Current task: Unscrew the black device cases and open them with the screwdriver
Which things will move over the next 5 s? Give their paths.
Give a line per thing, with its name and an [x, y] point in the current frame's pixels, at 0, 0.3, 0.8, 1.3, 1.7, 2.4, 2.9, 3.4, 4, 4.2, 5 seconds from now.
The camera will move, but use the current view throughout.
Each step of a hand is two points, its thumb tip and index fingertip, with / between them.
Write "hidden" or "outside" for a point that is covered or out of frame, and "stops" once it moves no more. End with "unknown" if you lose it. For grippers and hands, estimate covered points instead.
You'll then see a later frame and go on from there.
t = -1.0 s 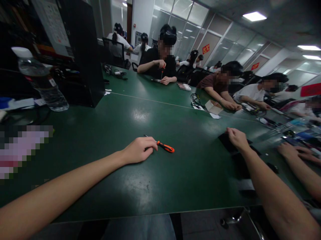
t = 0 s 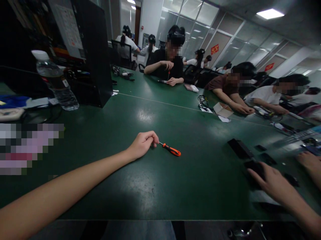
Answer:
orange and black screwdriver: [171, 149] [171, 149] [171, 149] [173, 142] [181, 142] [181, 143] [181, 142] [181, 146] [179, 153] [176, 156] [173, 156]
black device case: [255, 170] [223, 172] [160, 153] [161, 152] [160, 151] [160, 152] [159, 152] [159, 150] [162, 151] [161, 151] [161, 155]
left hand: [154, 139]/[157, 145] [156, 142]/[160, 146] [162, 160]/[168, 147] [161, 157]/[165, 146] [162, 158]/[164, 146] [160, 156]/[161, 145] [161, 154]/[162, 142] [160, 153]/[157, 137] [163, 157]/[160, 138] [164, 154]/[160, 138] [165, 160]/[163, 136]
right hand: [249, 166]/[255, 159] [216, 180]/[225, 161] [166, 157]/[162, 147] [171, 147]/[168, 144] [171, 147]/[169, 146] [170, 155]/[168, 150] [170, 153]/[167, 150] [170, 154]/[164, 149] [168, 156]/[161, 146] stops

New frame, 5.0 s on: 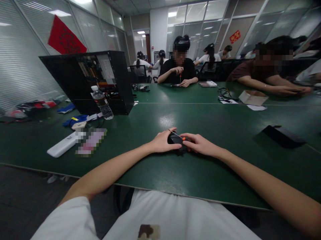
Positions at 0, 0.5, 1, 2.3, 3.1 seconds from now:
left hand: [181, 147]/[177, 128] [124, 116]/[127, 115] [86, 133]/[95, 125] [82, 148]/[80, 144] [83, 148]/[81, 145]

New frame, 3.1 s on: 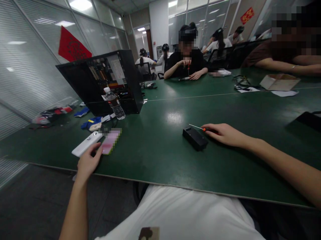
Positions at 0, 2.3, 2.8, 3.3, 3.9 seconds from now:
orange and black screwdriver: [204, 129] [211, 145] stops

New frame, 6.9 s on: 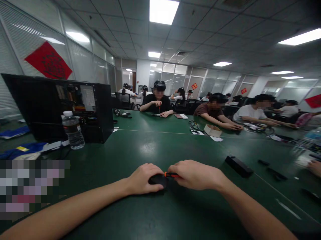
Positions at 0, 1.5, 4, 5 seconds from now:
orange and black screwdriver: [170, 175] [170, 153] [172, 148] [171, 152]
left hand: [163, 189]/[165, 176] [165, 186]/[166, 175] [66, 165]/[54, 158] [157, 181]/[160, 172]
right hand: [178, 178]/[173, 178] [168, 153]/[170, 153] [170, 150]/[170, 149] [169, 154]/[170, 154]

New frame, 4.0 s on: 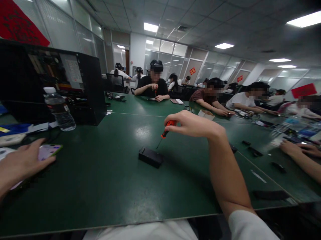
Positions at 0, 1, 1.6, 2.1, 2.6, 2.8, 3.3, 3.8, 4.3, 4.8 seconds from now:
orange and black screwdriver: [167, 129] [166, 133] [163, 137] [163, 137] [164, 139] [164, 139] [161, 139] [156, 141] [158, 139] [154, 139]
left hand: [55, 149]/[41, 142] [151, 160]/[154, 152] [151, 160]/[154, 153] [149, 152]/[152, 150] [154, 159]/[152, 145] [155, 159]/[154, 147] stops
right hand: [165, 130]/[165, 130] [164, 134]/[165, 135] [163, 142]/[155, 137] [165, 139]/[158, 141] [165, 137]/[157, 140] [164, 143]/[156, 140] [160, 142]/[155, 143] [155, 143]/[151, 144] [157, 140]/[153, 141] [154, 139]/[151, 141]

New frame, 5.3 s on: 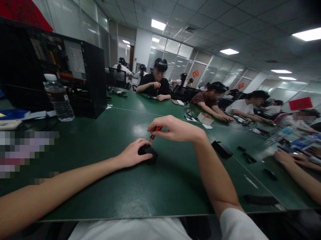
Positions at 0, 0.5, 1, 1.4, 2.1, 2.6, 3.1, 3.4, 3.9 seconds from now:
orange and black screwdriver: [154, 134] [154, 133] [154, 134] [153, 135] [154, 135] [153, 137] [173, 153] [179, 150] [170, 152]
left hand: [153, 155]/[152, 146] [153, 155]/[152, 146] [153, 155]/[152, 146] [153, 155]/[152, 146] [153, 156]/[152, 146] [152, 155]/[152, 146] [151, 161]/[148, 153] stops
right hand: [153, 134]/[150, 134] [153, 134]/[150, 134] [153, 134]/[149, 135] [153, 135]/[149, 136] [153, 135]/[150, 136] [153, 140]/[143, 137] [173, 145]/[181, 152] [179, 142]/[189, 151] [169, 147]/[175, 153]

